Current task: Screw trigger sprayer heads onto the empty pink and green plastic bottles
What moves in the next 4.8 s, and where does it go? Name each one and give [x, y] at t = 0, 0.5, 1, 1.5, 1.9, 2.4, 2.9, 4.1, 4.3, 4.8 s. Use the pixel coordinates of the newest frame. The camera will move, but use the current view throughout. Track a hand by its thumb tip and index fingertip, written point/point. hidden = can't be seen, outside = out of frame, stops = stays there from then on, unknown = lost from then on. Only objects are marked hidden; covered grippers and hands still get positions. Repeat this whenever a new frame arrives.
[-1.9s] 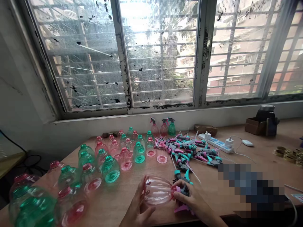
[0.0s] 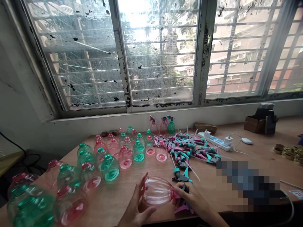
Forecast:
pink plastic bottle: [158, 192] [158, 192] [158, 191] [158, 189] [157, 190] [158, 190] [158, 190] [158, 193] [159, 192] [153, 182]
pink and grey trigger sprayer: [183, 199] [183, 199] [183, 197] [183, 195] [183, 195] [183, 197] [183, 196] [184, 194] [184, 194] [179, 177]
left hand: [153, 206]/[147, 176] [152, 207]/[147, 176] [150, 203]/[146, 176] [152, 204]/[146, 176] [154, 204]/[146, 175] [153, 205]/[144, 175] [154, 207]/[145, 175] [155, 208]/[146, 178] [156, 209]/[147, 178] [149, 194]/[140, 172]
right hand: [174, 187]/[176, 196] [174, 186]/[175, 194] [174, 187]/[174, 191] [174, 186]/[174, 189] [174, 188]/[174, 188] [174, 187]/[173, 188] [175, 184]/[176, 191] [174, 193]/[178, 194] [176, 192]/[178, 193] [182, 179]/[178, 180]

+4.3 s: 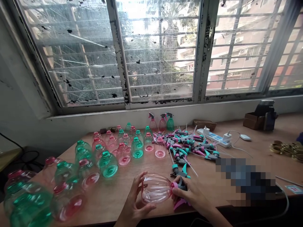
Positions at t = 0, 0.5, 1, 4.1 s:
pink plastic bottle: [157, 189] [151, 179] [152, 122] [146, 125]
pink and grey trigger sprayer: [181, 190] [177, 174] [164, 116] [146, 118]
left hand: [153, 205]/[145, 175] [146, 191]/[138, 169] [150, 201]/[162, 199] unknown
right hand: [173, 189]/[175, 189] [180, 176]/[176, 176] [165, 118]/[165, 117] [178, 154]/[180, 147]

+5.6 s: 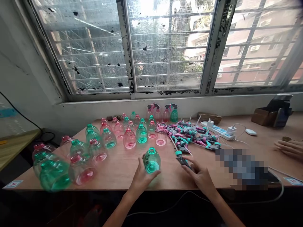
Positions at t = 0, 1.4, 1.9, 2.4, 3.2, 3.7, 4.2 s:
green plastic bottle: [151, 161] [151, 158] [154, 163] [158, 161] [159, 168] [158, 167] [159, 165]
teal and grey trigger sprayer: [185, 162] [185, 169] [177, 171] [181, 168] stops
left hand: [156, 168]/[146, 151] [152, 166]/[146, 148] [149, 165]/[154, 154] [154, 169]/[147, 150] [154, 181]/[153, 156] [154, 176]/[152, 155] [154, 179]/[149, 151]
right hand: [184, 165]/[182, 157] [189, 164]/[184, 161] [172, 167]/[169, 164] [177, 162]/[174, 161] [175, 167]/[175, 164] stops

